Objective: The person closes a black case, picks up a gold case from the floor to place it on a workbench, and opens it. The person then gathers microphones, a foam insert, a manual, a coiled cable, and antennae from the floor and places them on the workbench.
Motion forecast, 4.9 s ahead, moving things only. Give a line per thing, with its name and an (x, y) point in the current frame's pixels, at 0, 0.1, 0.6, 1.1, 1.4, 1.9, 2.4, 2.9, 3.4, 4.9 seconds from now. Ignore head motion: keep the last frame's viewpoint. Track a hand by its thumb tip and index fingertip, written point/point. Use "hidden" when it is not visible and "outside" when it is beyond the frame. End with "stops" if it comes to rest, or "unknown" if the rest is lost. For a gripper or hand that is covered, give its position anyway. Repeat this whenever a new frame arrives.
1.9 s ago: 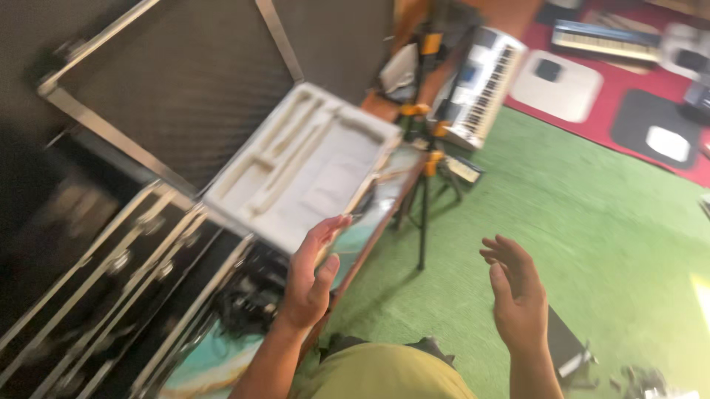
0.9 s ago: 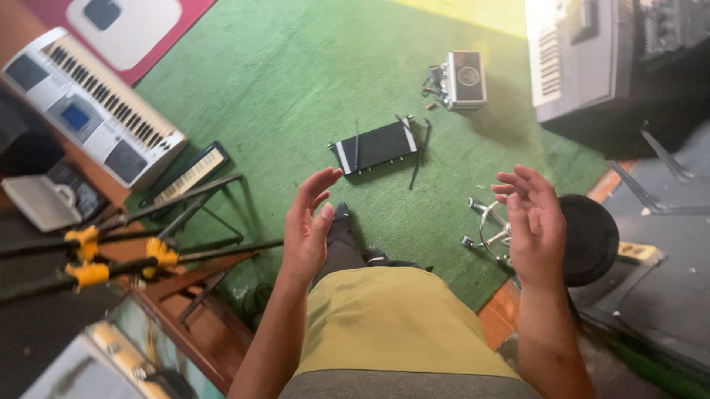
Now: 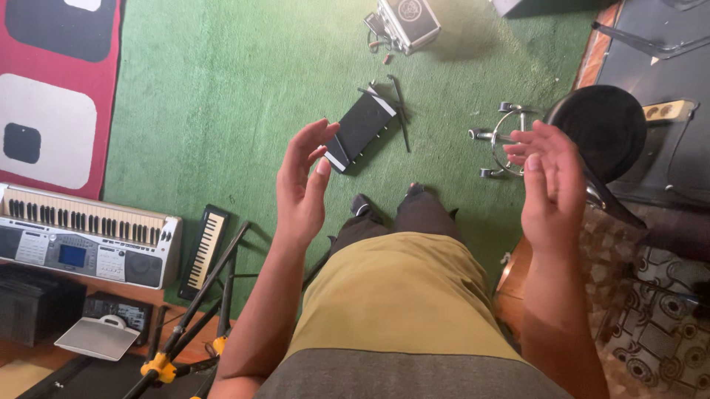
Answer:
bunch of black antennae: (399, 112) (399, 112) (399, 112) (399, 112) (399, 112) (399, 112) (399, 112) outside (416, 2) (484, 11)
left hand: (326, 159)/(320, 123) (332, 153)/(328, 119) (375, 89)/(362, 60) (424, 43)/(407, 21) (395, 46)/(382, 29) (362, 72)/(356, 71) (366, 89)/(351, 89) (378, 76)/(369, 75) (412, 74)/(408, 73) (456, 65)/(457, 64)
right hand: (532, 156)/(538, 125) (541, 148)/(547, 122) (568, 85)/(573, 60) (577, 18)/outside (522, 13)/outside (439, 29)/(436, 19) (424, 45)/(425, 25) (427, 37)/(422, 28) (427, 40)/(433, 39) (481, 75)/(478, 80)

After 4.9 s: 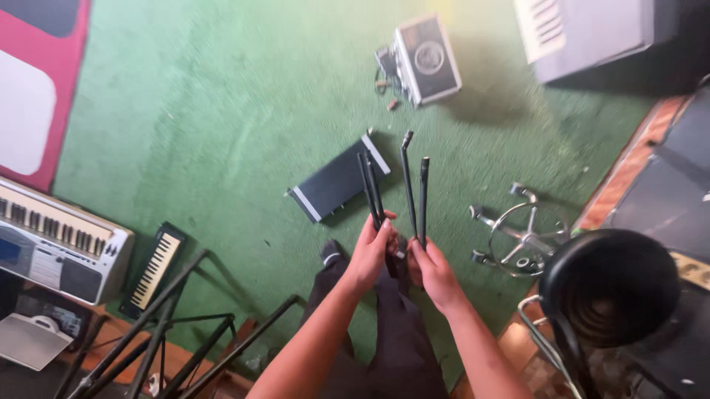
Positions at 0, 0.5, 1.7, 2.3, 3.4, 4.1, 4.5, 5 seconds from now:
bunch of black antennae: (399, 213) (383, 214) (206, 129) (142, 153) (160, 332) outside outside outside
left hand: (388, 223)/(392, 221) (349, 277)/(371, 261) (74, 192)/(109, 170) (27, 209)/(56, 187) outside/(116, 390) outside outside outside
right hand: (415, 245)/(410, 251) (391, 329)/(385, 344) (67, 96)/(73, 42) outside outside outside outside outside

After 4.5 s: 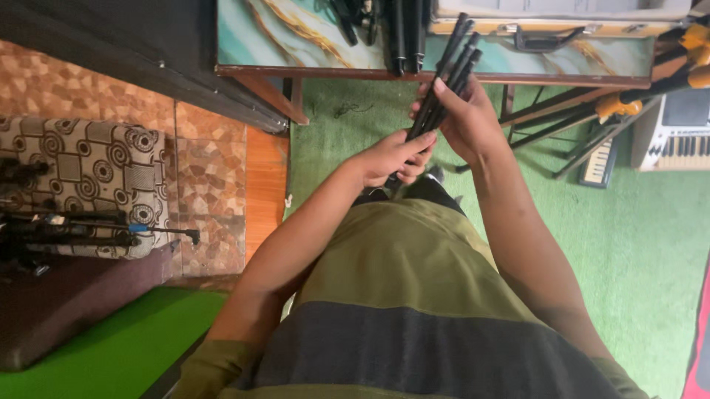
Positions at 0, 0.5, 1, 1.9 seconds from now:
bunch of black antennae: (437, 94) (496, 82) (527, 80) (510, 92)
left hand: (433, 139)/(423, 155) (469, 115)/(462, 105) (489, 102)/(481, 97) (483, 98)/(479, 79)
right hand: (441, 85)/(440, 80) (505, 68)/(502, 65) (531, 100)/(545, 58) (534, 103)/(543, 91)

